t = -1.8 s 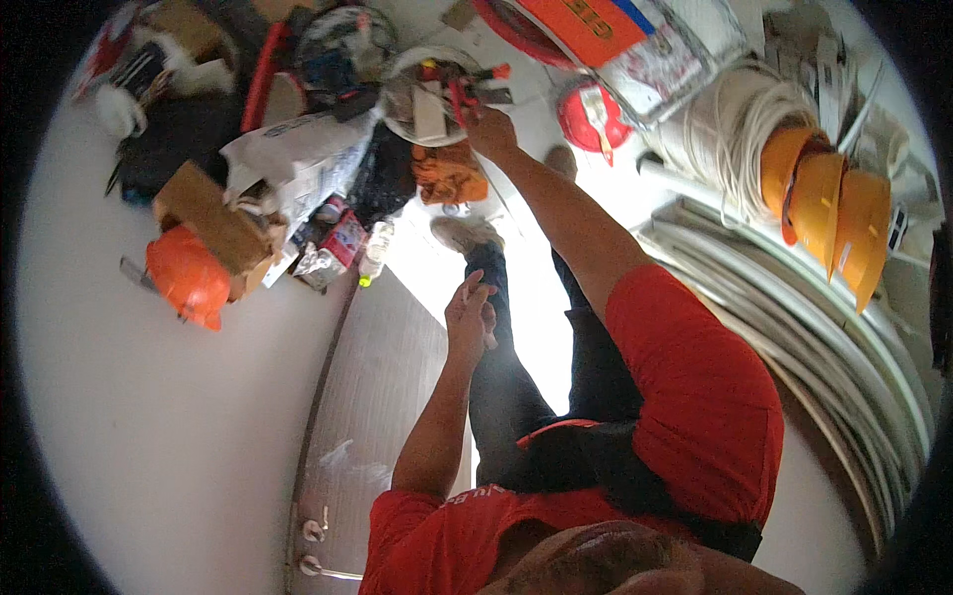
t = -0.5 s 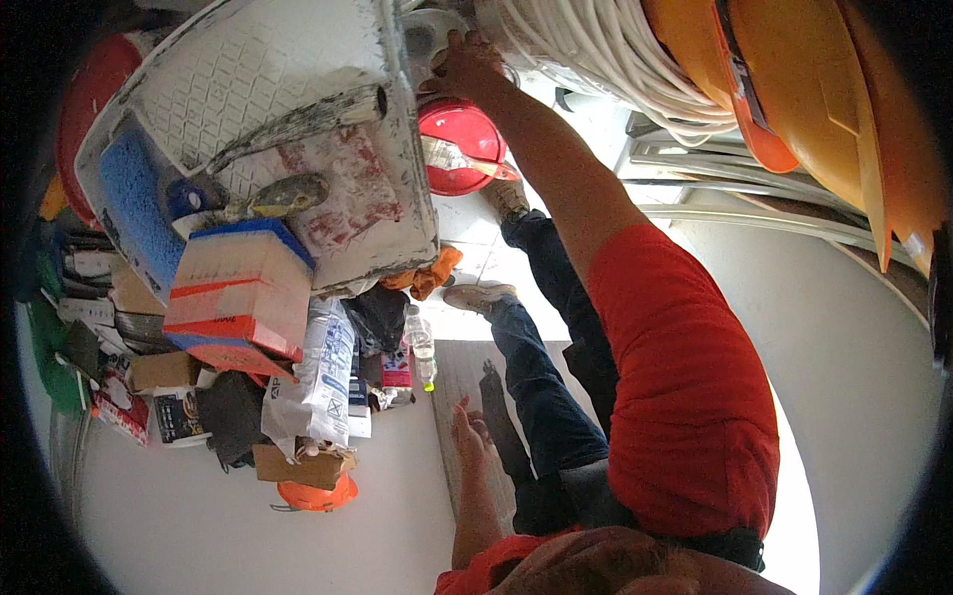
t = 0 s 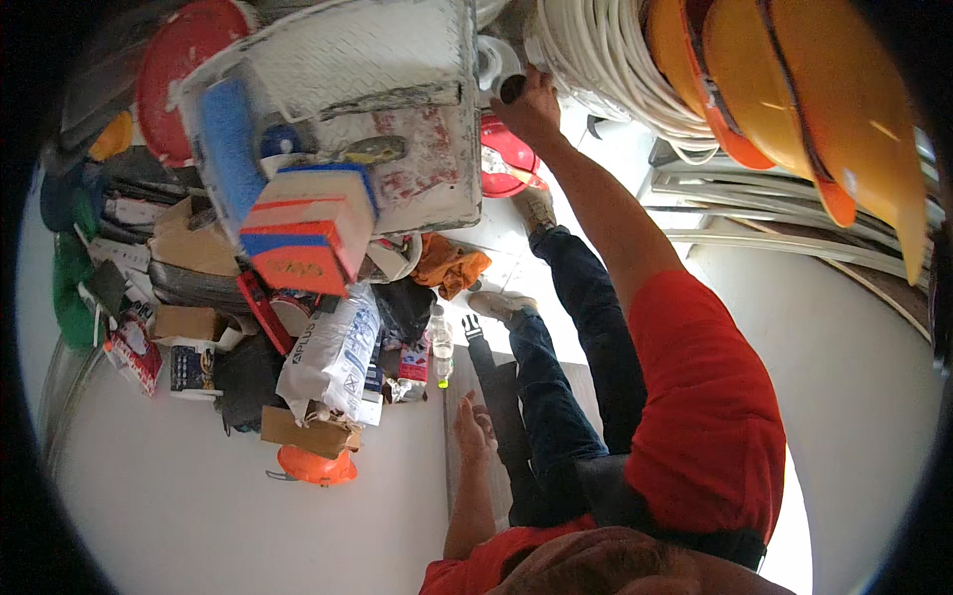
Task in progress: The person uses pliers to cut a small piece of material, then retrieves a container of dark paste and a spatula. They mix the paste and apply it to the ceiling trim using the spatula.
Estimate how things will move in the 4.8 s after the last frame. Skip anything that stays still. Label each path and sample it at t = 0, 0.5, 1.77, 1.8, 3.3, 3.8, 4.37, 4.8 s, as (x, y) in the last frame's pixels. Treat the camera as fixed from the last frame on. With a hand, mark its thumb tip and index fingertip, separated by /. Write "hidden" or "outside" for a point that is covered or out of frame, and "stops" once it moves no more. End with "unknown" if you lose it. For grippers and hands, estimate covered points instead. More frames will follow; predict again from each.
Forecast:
clear plastic cup of dark paste: (514, 89) (570, 179) outside outside (605, 572) (615, 538) (568, 482) (533, 392)
left hand: (458, 400)/(474, 391) (442, 433)/(466, 414) outside outside (597, 582)/(599, 574) (605, 550)/(612, 538) (563, 493)/(569, 484) (525, 398)/(537, 395)
right hand: (494, 103)/(530, 65) (547, 221)/(615, 122) outside outside (570, 526)/(551, 506) (589, 445)/(572, 425) (576, 369)/(568, 357) (450, 378)/(434, 374)

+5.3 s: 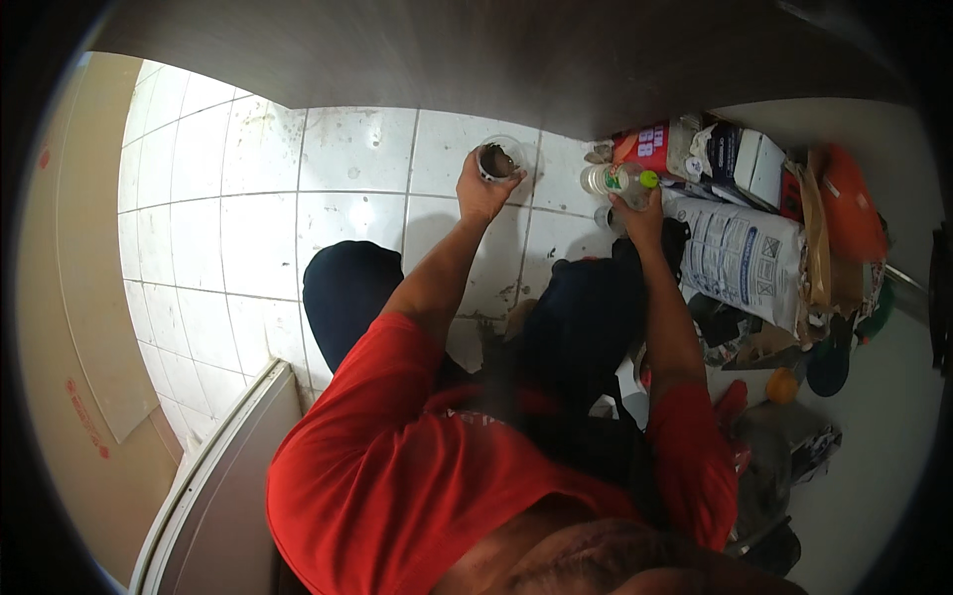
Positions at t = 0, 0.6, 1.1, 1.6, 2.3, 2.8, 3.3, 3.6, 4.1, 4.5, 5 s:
clear plastic cup of dark paste: (500, 159) (486, 155) (478, 171) stops
slim white spatula: hidden hidden hidden (450, 186) (503, 174) (419, 122) (394, 130) (413, 164) stops
clear bottle with green cap: (618, 180) (586, 184) (586, 185) (569, 186) (535, 203) (538, 195) (531, 191) stops
left hand: (522, 175)/(485, 149) (506, 169)/(471, 147) (495, 187)/(459, 161) (471, 189)/(453, 171) (523, 154)/(521, 147) (432, 92)/(438, 90) (397, 94)/(410, 98) (377, 101)/(393, 105) stops
right hand: (612, 195)/(643, 175) (584, 195)/(610, 168) (575, 197)/(602, 170) (556, 199)/(579, 164) (523, 219)/(522, 166) (528, 216)/(528, 169) (528, 213)/(529, 170) (529, 212)/(532, 169) (532, 210)/(536, 172) stops

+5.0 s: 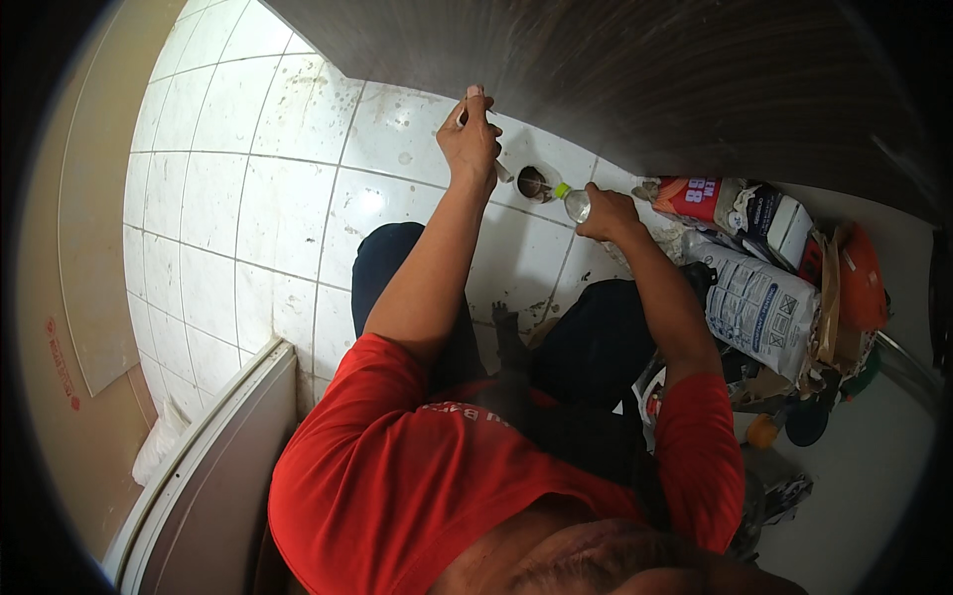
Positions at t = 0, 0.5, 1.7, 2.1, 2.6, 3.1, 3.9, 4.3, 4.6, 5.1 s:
slim white spatula: (499, 168) (506, 174) (556, 156) (566, 168) (561, 209) (573, 199) (561, 193) (600, 166) (595, 152) (585, 164)
clear bottle with green cap: (582, 210) (582, 208) (597, 203) (600, 206) (608, 196) (650, 197) (670, 202) stops
left hand: (480, 87)/(488, 97) (512, 96)/(516, 119) (586, 146)/(585, 160) (593, 158)/(588, 167) (582, 145)/(576, 142) (552, 130)/(592, 139) (528, 125)/(552, 132) (530, 132)/(488, 121) (553, 207)/(524, 146) (544, 201)/(529, 155)
right hand: (587, 229)/(593, 196) (580, 232)/(589, 190) (579, 214)/(596, 169) (582, 222)/(599, 179) (594, 206)/(621, 168) (638, 196)/(669, 184) (634, 201)/(652, 179) (608, 178)/(600, 171) (608, 167)/(598, 162) (607, 173)/(594, 169)

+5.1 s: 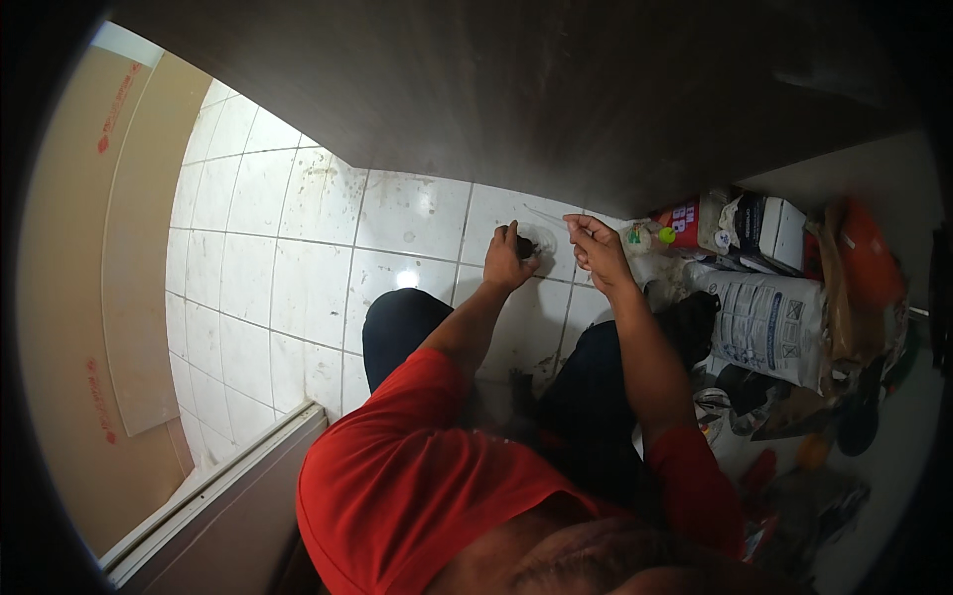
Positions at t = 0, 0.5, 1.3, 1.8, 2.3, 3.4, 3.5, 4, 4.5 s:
clear plastic cup of dark paste: (529, 248) (451, 235) hidden hidden hidden hidden hidden hidden hidden
slim white spatula: (552, 219) (596, 272) (309, 159) (75, 174) hidden hidden hidden hidden hidden
left hand: (535, 261)/(514, 220) (521, 283)/(488, 225) unknown
right hand: (573, 222)/(563, 222) (597, 259)/(586, 252) (333, 214)/(328, 170) (61, 190)/(89, 170) unknown

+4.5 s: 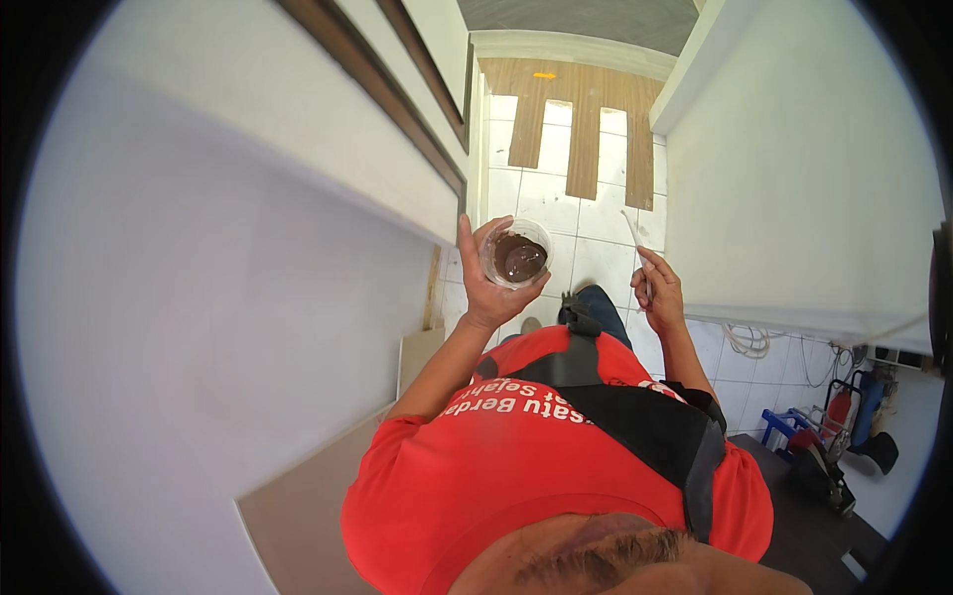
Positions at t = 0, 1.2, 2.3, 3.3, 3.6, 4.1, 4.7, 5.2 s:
clear plastic cup of dark paste: (517, 254) outside outside outside outside outside outside outside
slim white spatula: (637, 242) outside outside outside outside outside outside (814, 20)
left hand: (544, 275)/(464, 214) outside outside outside outside outside outside outside/(802, 0)
right hand: (648, 263)/(637, 247) outside outside outside outside outside outside (811, 17)/(813, 22)

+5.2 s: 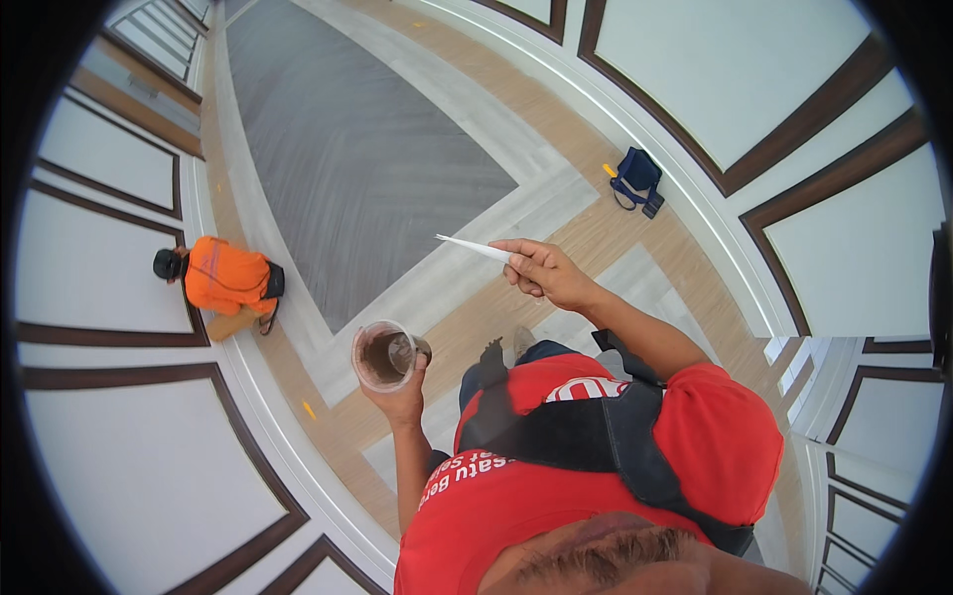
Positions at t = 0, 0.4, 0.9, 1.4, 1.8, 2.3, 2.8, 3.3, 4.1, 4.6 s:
clear plastic cup of dark paste: (384, 357) (401, 219) (462, 100) (530, 33) (540, 12) outside (568, 32) (562, 68) (575, 81) (578, 82)
slim white spatula: (479, 248) (518, 151) (587, 107) (653, 78) (638, 57) (630, 53) (624, 70) (621, 90) (612, 102) (613, 97)
left hand: (423, 354)/(370, 330) (435, 229)/(393, 193) (485, 118)/(461, 81) (553, 48)/(524, 22) (559, 25)/(537, 4) (560, 9)/outside (575, 44)/(569, 24) (570, 78)/(563, 61) (582, 93)/(577, 74) (579, 93)/(584, 77)
right hand: (514, 259)/(491, 249) (548, 159)/(529, 158) (602, 119)/(596, 114) (660, 87)/(657, 86) (642, 63)/(640, 63) (635, 54)/(632, 59) (629, 72)/(626, 73) (620, 92)/(622, 91) (616, 106)/(614, 105) (612, 101)/(613, 99)

